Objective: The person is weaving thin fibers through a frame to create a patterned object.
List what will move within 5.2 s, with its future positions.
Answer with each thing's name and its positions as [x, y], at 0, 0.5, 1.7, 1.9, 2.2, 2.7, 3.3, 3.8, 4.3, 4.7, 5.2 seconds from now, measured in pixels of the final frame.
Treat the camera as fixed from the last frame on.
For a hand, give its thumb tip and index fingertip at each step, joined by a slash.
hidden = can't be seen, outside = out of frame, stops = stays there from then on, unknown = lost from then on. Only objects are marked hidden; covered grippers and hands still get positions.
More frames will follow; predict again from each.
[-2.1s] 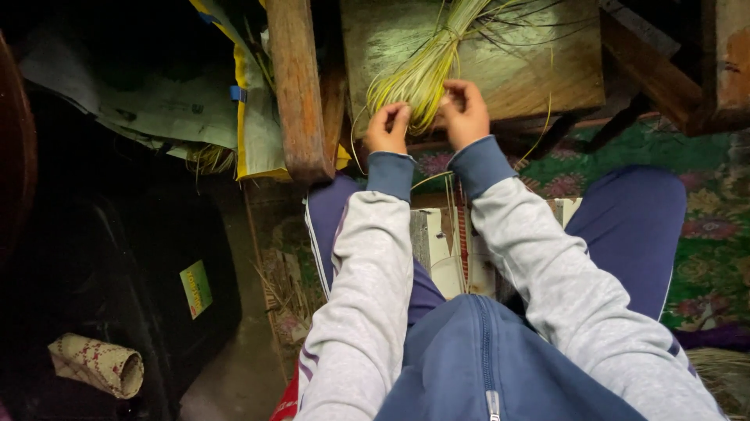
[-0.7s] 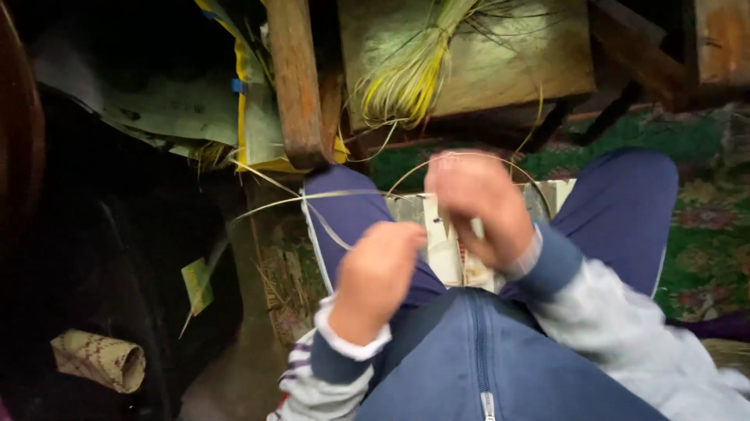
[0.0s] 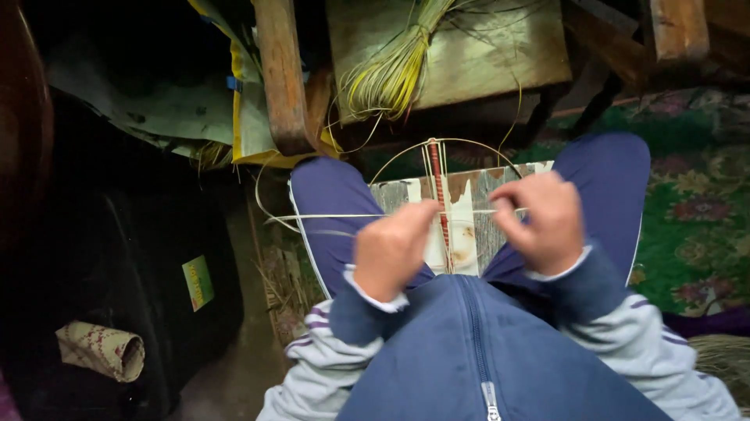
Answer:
thin pale fiber strand: [398, 214] [522, 176] [508, 170] [486, 145] [450, 192] [461, 169] [484, 152] [495, 154] [494, 155] [490, 160] [487, 158]
left hand: [424, 218]/[437, 205] [293, 199]/[292, 194] [299, 190]/[299, 186] [382, 187]/[384, 177] [454, 196]/[452, 192] [427, 187]/[423, 187] [440, 184]/[442, 178] [420, 162]/[420, 159] [424, 155]/[426, 152] [422, 152]/[426, 152] [418, 155]/[419, 156]
right hand: [500, 195]/[494, 199] [734, 162]/[730, 164] [723, 153]/[715, 154] [559, 158]/[585, 111] [449, 193]/[453, 183] [492, 167]/[502, 167] [444, 178]/[448, 173] [471, 160]/[479, 159] [472, 164]/[478, 163] [466, 165]/[471, 164] [465, 163]/[471, 162]

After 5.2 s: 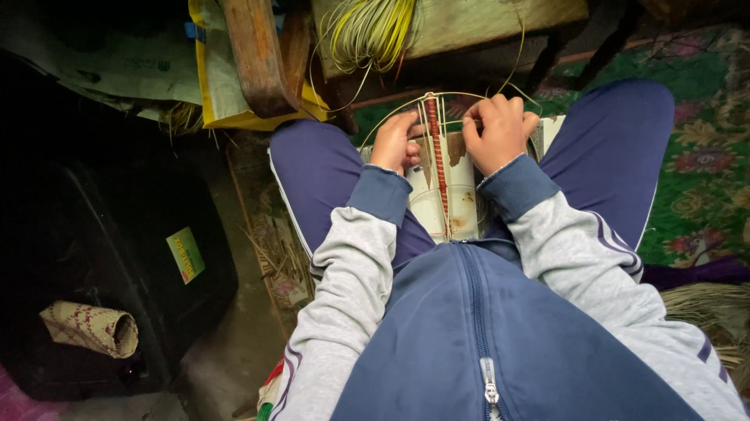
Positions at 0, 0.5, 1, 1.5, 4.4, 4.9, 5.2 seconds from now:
left hand: [413, 113]/[414, 113] [413, 114]/[414, 114] [423, 128]/[420, 116] [425, 129]/[419, 116] unknown

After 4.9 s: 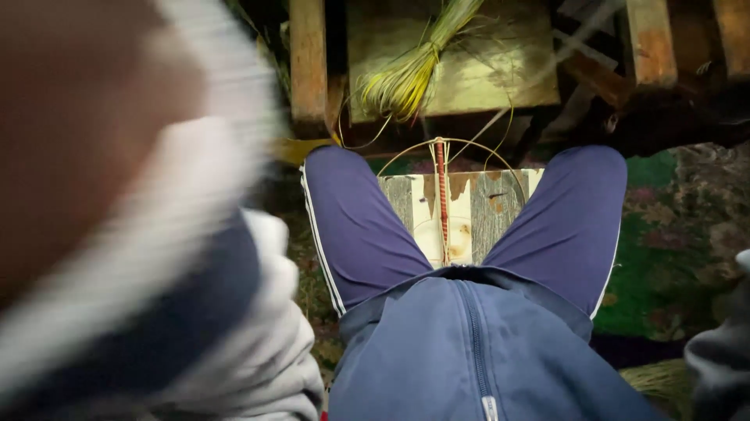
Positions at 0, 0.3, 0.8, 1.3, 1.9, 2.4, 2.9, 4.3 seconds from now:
thin pale fiber strand: hidden hidden [440, 170] [438, 168] [439, 155] [438, 151] [436, 150] [457, 147]

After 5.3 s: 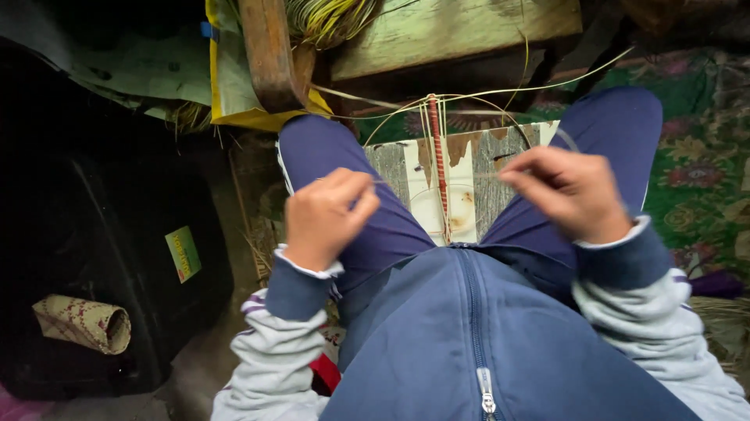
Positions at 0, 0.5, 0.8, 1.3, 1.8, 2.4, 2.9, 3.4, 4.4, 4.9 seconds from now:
thin pale fiber strand: [480, 177] [410, 120] [468, 190] [306, 212] [506, 195] [512, 149] [511, 105] [533, 122] [526, 123] [527, 118]
left hand: [365, 187]/[368, 187] [291, 143]/[282, 106] [468, 194]/[458, 193] [12, 267]/[17, 273] [465, 216]/[483, 199] [418, 156]/[417, 157] [395, 146]/[397, 139] [430, 125]/[429, 127] [426, 123]/[423, 118] [436, 126]/[427, 115]
right hand: [506, 179]/[506, 176] [544, 156]/[546, 151] [477, 196]/[478, 188] [581, 181]/[575, 176] [682, 164]/[704, 185] [533, 147]/[558, 151] [636, 95]/[692, 55] [455, 127]/[460, 124] [452, 127]/[455, 125] [446, 128]/[450, 126]

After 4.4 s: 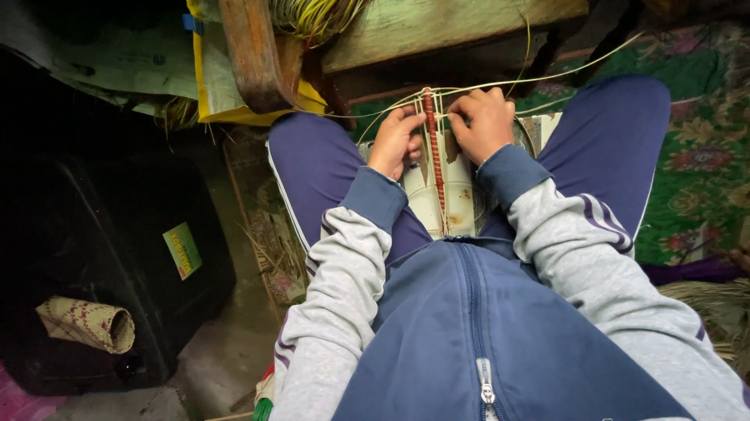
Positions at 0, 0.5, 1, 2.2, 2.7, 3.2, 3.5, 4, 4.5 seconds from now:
thin pale fiber strand: [527, 111] [528, 106] [528, 109] [527, 108] [489, 116] [467, 111] [452, 113] [435, 114] [420, 112]
left hand: [423, 114]/[420, 109] [434, 117]/[425, 105] [422, 125]/[415, 108] [414, 129]/[416, 130] [295, 117]/[297, 112] [414, 128]/[411, 126] [394, 112]/[397, 120] [398, 121]/[389, 117] [368, 112]/[377, 114]

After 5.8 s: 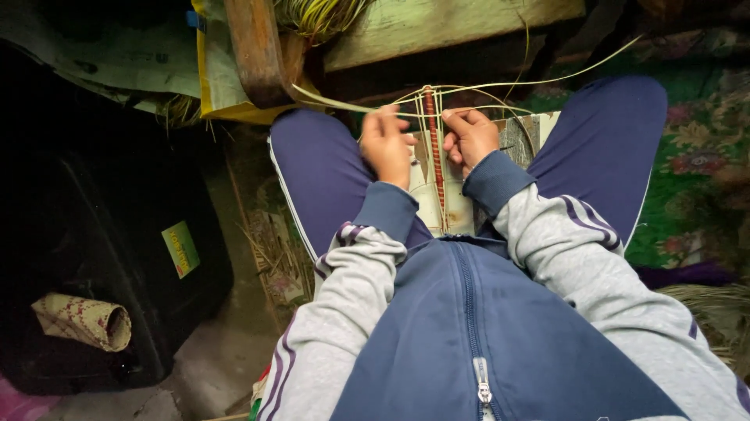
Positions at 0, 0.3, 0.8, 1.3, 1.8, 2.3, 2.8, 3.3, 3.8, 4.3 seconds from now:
thin pale fiber strand: [424, 116] [423, 116] [422, 114] [413, 117] [445, 87] [330, 136] [250, 130] [359, 99] [426, 138] [441, 137]
left hand: [383, 111]/[394, 109] [412, 111]/[416, 121] [385, 107]/[397, 118] [368, 115]/[376, 117] [447, 101]/[444, 87] [297, 103]/[313, 92] [195, 108]/[212, 89] [140, 143]/[137, 87] [414, 136]/[414, 146] [416, 138]/[414, 143]
right hand: [448, 113]/[452, 116] [449, 113]/[452, 115] [451, 109]/[455, 112] [450, 111]/[455, 114] [435, 103]/[431, 103] [399, 207]/[396, 203] [417, 250]/[428, 244] [445, 150]/[438, 150] [505, 69]/[494, 62] [451, 133]/[458, 119]

